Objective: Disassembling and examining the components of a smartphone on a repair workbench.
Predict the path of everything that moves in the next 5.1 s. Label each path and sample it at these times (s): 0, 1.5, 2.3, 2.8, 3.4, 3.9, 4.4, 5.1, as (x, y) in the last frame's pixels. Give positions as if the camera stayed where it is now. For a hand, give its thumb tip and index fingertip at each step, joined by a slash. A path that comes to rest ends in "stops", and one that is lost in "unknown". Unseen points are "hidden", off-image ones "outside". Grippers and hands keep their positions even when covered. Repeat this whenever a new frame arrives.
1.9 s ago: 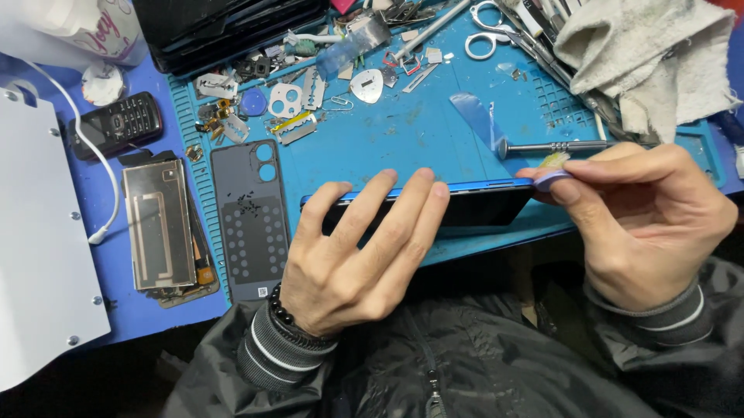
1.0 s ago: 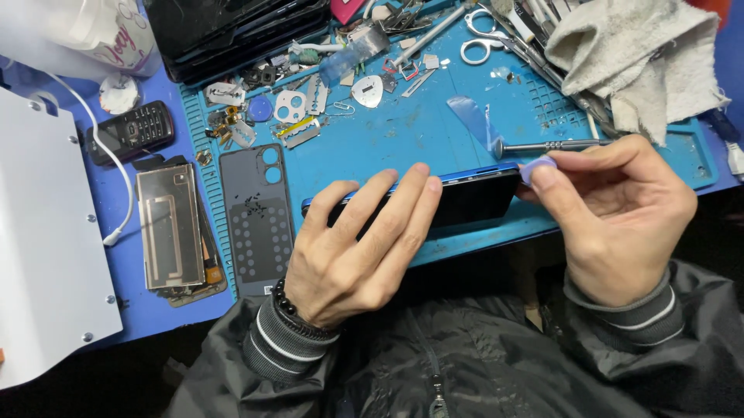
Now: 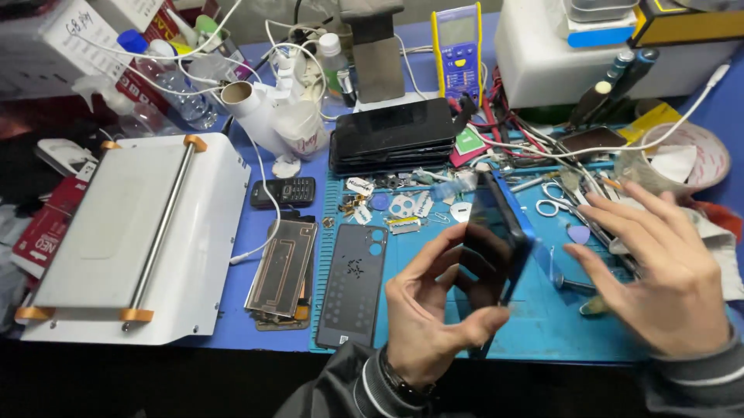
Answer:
smartphone body with yellow-edged battery: (488, 261) (482, 295) (454, 272) stops
blue-edged phone midframe: (511, 250) (482, 296) (488, 306) (476, 312) (456, 322) (446, 344) (452, 325) (453, 337)
left hand: (506, 320)/(478, 226) (440, 338)/(426, 257) (434, 309)/(456, 275) (413, 312)/(416, 303) (415, 321)/(414, 314) (415, 339)/(416, 341) (417, 318)/(420, 315) (415, 323)/(417, 324)
right hand: (573, 260)/(582, 212) (547, 341)/(520, 282) (538, 349)/(544, 285) unknown

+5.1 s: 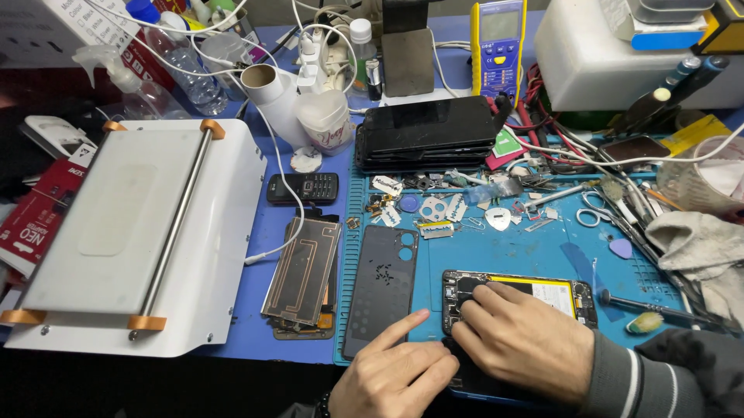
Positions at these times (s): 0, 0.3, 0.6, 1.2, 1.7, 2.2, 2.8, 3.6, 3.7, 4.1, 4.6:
smartphone body with yellow-edged battery: (520, 293) (520, 293) (520, 293) (520, 293) (520, 293) (520, 293) (520, 293) (520, 293) (520, 293) (504, 307) (511, 311)
blue-edged phone midframe: (488, 385) (488, 384) (486, 380) (519, 396) (393, 351) (383, 322) (380, 309) (380, 290) stops
left hand: (446, 368)/(448, 368) (448, 367)/(450, 365) (450, 375)/(449, 375) (411, 364)/(408, 352) (343, 279)/(351, 268) (368, 275)/(358, 253) (327, 344)/(328, 335) (490, 392)/(494, 371) (479, 363)/(480, 344) (498, 364)/(452, 289) (521, 369)/(476, 284)
right hand: (472, 340)/(478, 334) (473, 341)/(477, 336) (520, 325)/(514, 314) (587, 350)/(548, 343) outside/(446, 407) (412, 393)/(395, 379) (416, 380)/(399, 365) (594, 358)/(582, 334) (560, 363)/(539, 331) (532, 349)/(515, 321) (580, 413)/(552, 325)

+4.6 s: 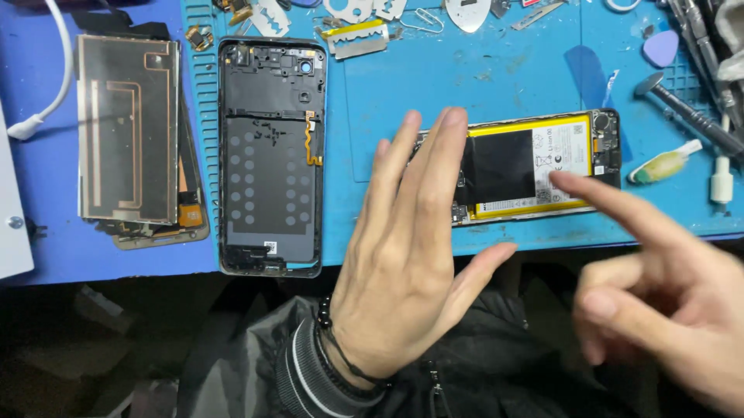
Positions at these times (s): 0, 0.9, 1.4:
smartphone body with yellow-edged battery: (511, 167) (543, 162) (540, 165)
left hand: (511, 250)/(457, 133) (495, 236)/(455, 111) (492, 240)/(458, 112)
right hand: (583, 299)/(564, 173) (647, 312)/(539, 189) (586, 335)/(561, 193)

